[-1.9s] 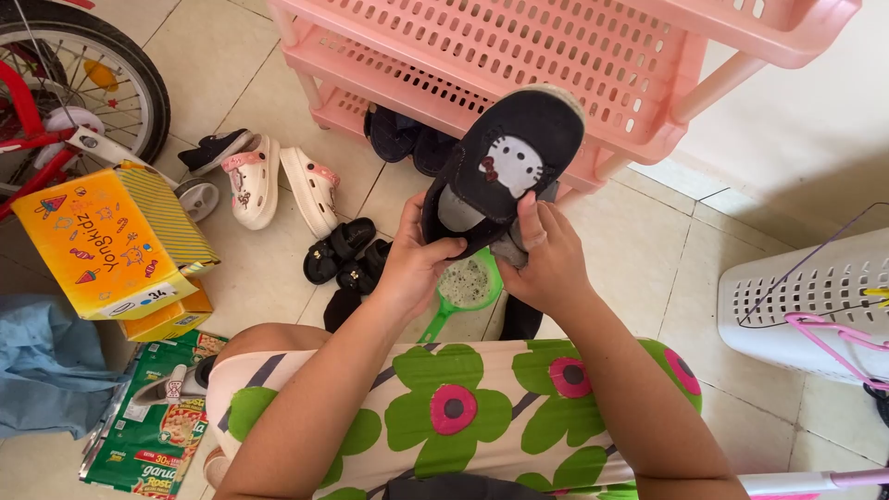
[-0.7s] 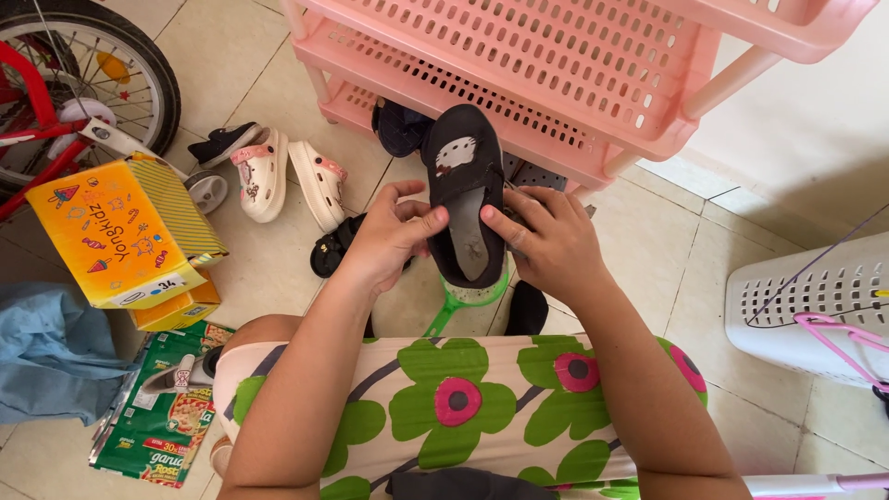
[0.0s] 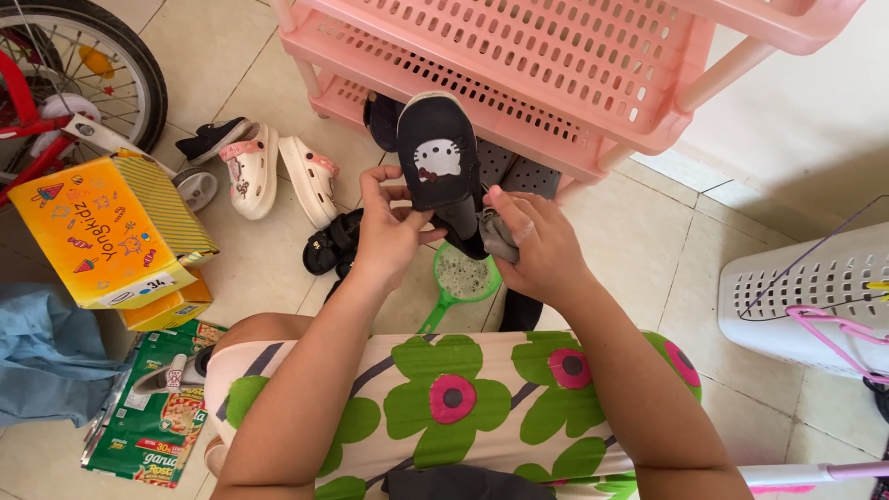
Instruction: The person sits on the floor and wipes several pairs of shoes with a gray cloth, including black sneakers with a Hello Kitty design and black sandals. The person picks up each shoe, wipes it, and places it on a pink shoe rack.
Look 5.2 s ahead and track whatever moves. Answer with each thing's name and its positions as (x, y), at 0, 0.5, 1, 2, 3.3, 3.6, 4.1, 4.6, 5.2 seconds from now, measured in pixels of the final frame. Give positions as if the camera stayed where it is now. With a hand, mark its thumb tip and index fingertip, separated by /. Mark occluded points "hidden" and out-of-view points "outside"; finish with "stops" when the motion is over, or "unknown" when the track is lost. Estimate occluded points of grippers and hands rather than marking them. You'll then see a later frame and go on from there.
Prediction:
black Hello Kitty sneaker: (442, 169) (399, 169) (422, 201) (450, 200) (561, 166) (564, 161) (584, 145) stops
gray cloth: (497, 233) (492, 239) (475, 250) (583, 209) (604, 179) (599, 180) (590, 185) (609, 174) (484, 157)
left hand: (429, 202)/(404, 171) (398, 198)/(384, 188) (438, 223)/(444, 223) (435, 169)/(448, 170) (573, 155)/(552, 100) (583, 191)/(544, 128) (548, 193)/(537, 126) (343, 292)/(342, 288) (364, 289)/(360, 291)
right hand: (489, 232)/(491, 187) (483, 239)/(483, 203) (472, 242)/(459, 222) (564, 214)/(603, 175) (593, 183)/(624, 142) (594, 188)/(621, 141) (583, 188)/(614, 145) (590, 184)/(671, 137) (477, 152)/(478, 145)

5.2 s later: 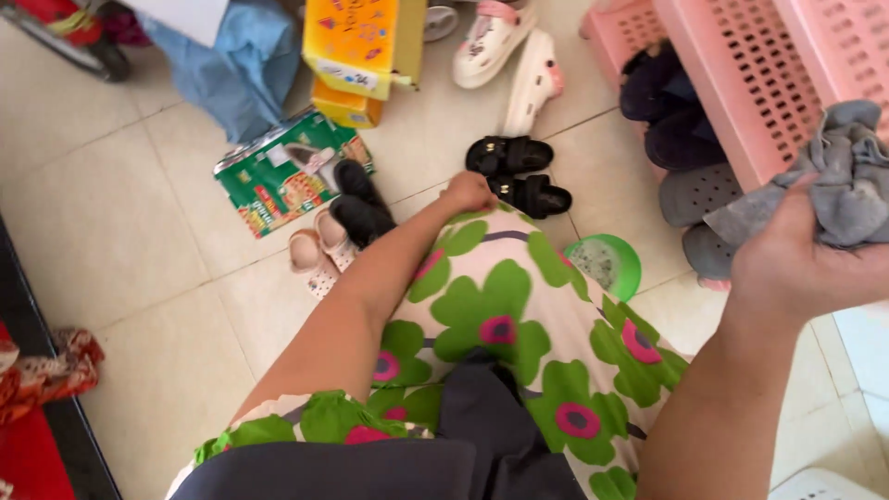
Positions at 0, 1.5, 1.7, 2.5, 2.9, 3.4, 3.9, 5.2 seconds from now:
black Hello Kitty sneaker: hidden outside outside (720, 169) (744, 158) (752, 196) (762, 145) (733, 190)
gray cloth: (831, 181) hidden (807, 289) (784, 223) (687, 262) (800, 248) (703, 269) (767, 283)
left hand: (498, 202)/(491, 201) (465, 11)/(465, 4) outside (709, 183)/(716, 172) (708, 165)/(702, 175) (736, 200)/(736, 198) (735, 133)/(735, 134) (688, 162)/(694, 177)

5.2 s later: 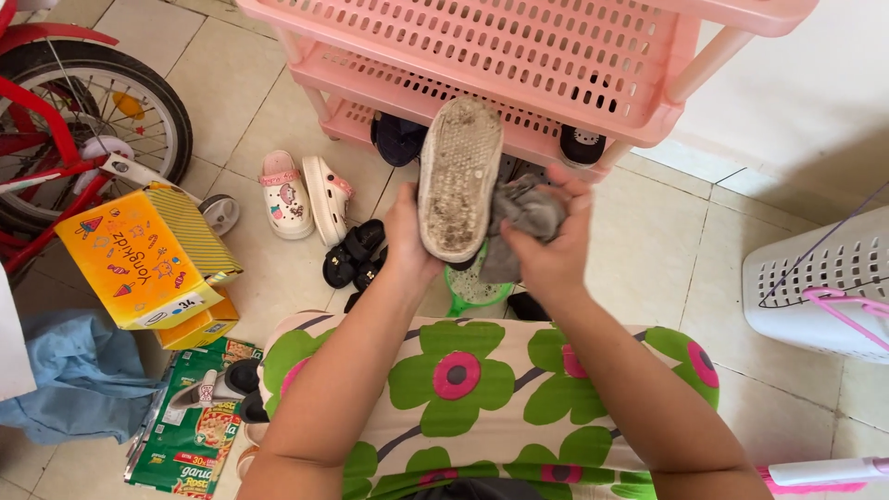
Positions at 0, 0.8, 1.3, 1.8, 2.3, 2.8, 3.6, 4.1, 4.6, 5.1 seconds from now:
black Hello Kitty sneaker: (460, 178) (440, 133) (497, 162) (499, 169) (460, 181) (461, 205) (473, 234) (475, 203) (521, 196) (540, 192)
gray cloth: (525, 217) (585, 196) (550, 237) (523, 247) (530, 243) (536, 282) (635, 246) (742, 429) (801, 374) (621, 275)
left hand: (421, 185)/(439, 187) (448, 174)/(439, 170) (480, 192)/(483, 207) (488, 197)/(489, 210) (473, 196)/(484, 207) (505, 233)/(536, 214) (481, 235)/(501, 223) (461, 191)/(456, 210) (487, 182)/(486, 207) (502, 211)/(501, 210)
right hand: (508, 223)/(560, 171) (575, 205)/(639, 141) (539, 252)/(531, 198) (530, 264)/(507, 217) (538, 264)/(510, 210) (547, 300)/(499, 222) (639, 255)/(617, 172) (733, 402)/(719, 394) (800, 381)/(827, 274) (618, 285)/(641, 173)

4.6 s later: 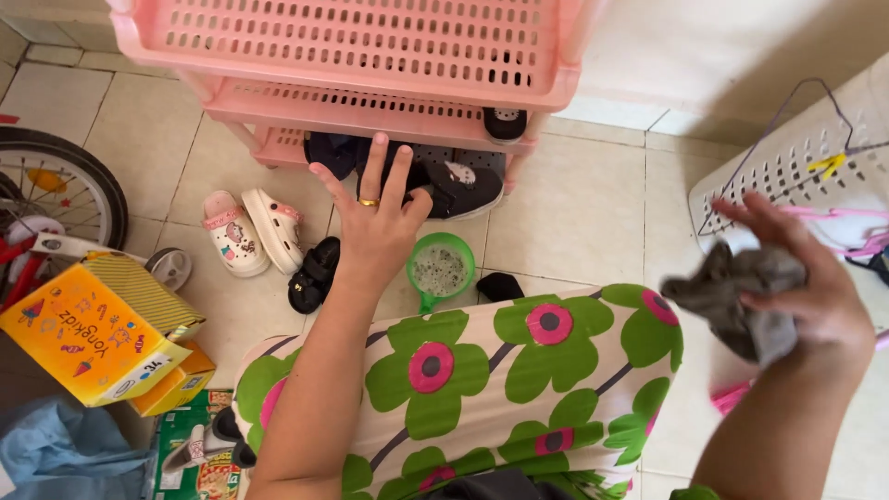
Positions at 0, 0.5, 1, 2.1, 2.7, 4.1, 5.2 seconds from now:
black Hello Kitty sneaker: (444, 187) (457, 180) (471, 191) (425, 163) (406, 177) (454, 153) (441, 175)
gray cloth: (739, 294) (560, 241) (546, 239) (583, 153) (515, 163) (464, 215) (516, 239)
left hand: (408, 181)/(414, 206) (424, 206)/(427, 206) (447, 207)/(430, 211) (409, 181)/(417, 204) (395, 204)/(405, 221) (440, 200)/(423, 217) (420, 223)/(436, 227)
right hand: (741, 302)/(741, 197) (560, 251)/(555, 140) (539, 252)/(521, 153) (562, 158)/(600, 109) (506, 165)/(512, 159) (447, 236)/(452, 231) (515, 236)/(475, 211)

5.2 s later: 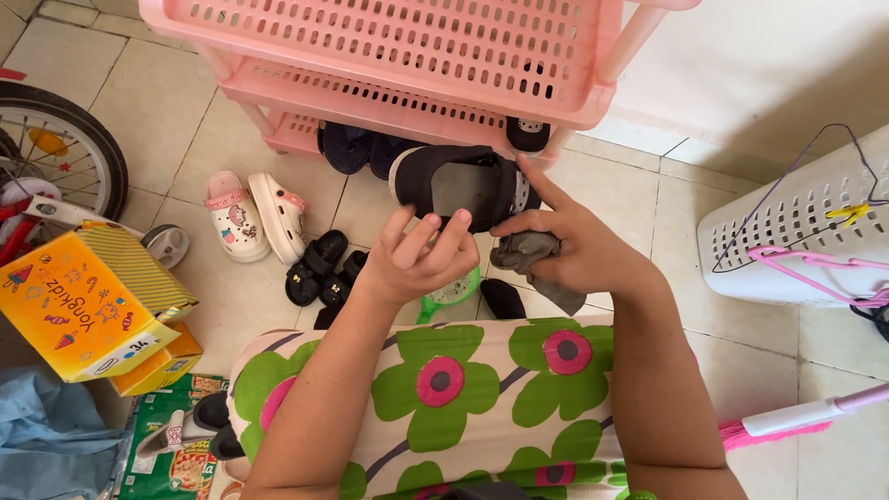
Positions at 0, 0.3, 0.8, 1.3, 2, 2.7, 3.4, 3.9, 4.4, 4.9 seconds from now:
black Hello Kitty sneaker: (464, 187) (453, 169) (435, 173) (387, 158) (461, 207) (461, 226) (451, 213) (455, 214) (451, 227) (451, 221)
gray cloth: (535, 261) (503, 246) (507, 241) (463, 280) (504, 230) (537, 204) (549, 199) (520, 230) (508, 237) (520, 230)
left hand: (437, 234)/(453, 241) (414, 205)/(429, 213) (435, 224)/(424, 183) (433, 190)/(370, 146) (475, 235)/(441, 175) (477, 236)/(440, 188) (479, 254)/(426, 184) (421, 224)/(446, 183) (431, 219)/(447, 190) (426, 215)/(443, 188)
right hand: (533, 258)/(496, 229) (499, 250)/(480, 217) (479, 250)/(447, 230) (464, 289)/(445, 276) (486, 236)/(501, 233) (538, 194)/(569, 182) (560, 188)/(594, 177) (506, 230)/(506, 219) (498, 240)/(497, 241) (521, 235)/(506, 234)

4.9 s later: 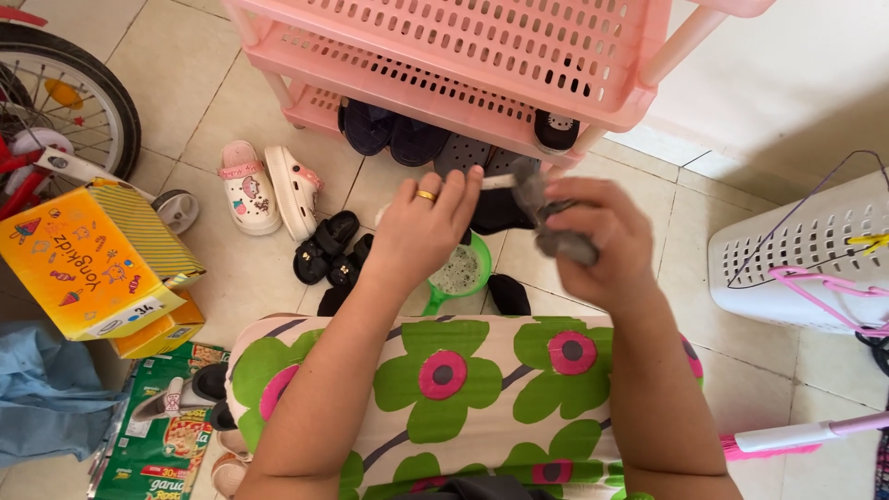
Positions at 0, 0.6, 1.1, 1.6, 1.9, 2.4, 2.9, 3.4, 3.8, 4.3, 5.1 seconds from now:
black Hello Kitty sneaker: (479, 207) (480, 203) (467, 195) (483, 211) (448, 183) (462, 178) (410, 154) (427, 140) (419, 209) (460, 196) (466, 140)
gray cloth: (553, 222) (569, 207) (566, 215) (553, 204) (500, 230) (541, 213) (472, 300) (478, 284) (500, 244) (476, 218) hidden
left hand: (455, 198)/(475, 172) (453, 196)/(474, 171) (428, 207)/(456, 157) (503, 246)/(463, 190) (479, 197)/(446, 183) (494, 196)/(432, 151) (443, 149)/(363, 127) (415, 165)/(407, 155) (421, 185)/(415, 195) (454, 195)/(459, 196) (463, 137)/(467, 133)
right hand: (553, 227)/(539, 224) (568, 216)/(561, 207) (569, 216)/(559, 201) (551, 200)/(570, 202) (501, 234)/(506, 229) (532, 215)/(548, 214) (479, 308)/(449, 279) (488, 297)/(454, 247) (504, 256)/(491, 213) (477, 246)/(463, 234) (508, 279)/(493, 260)

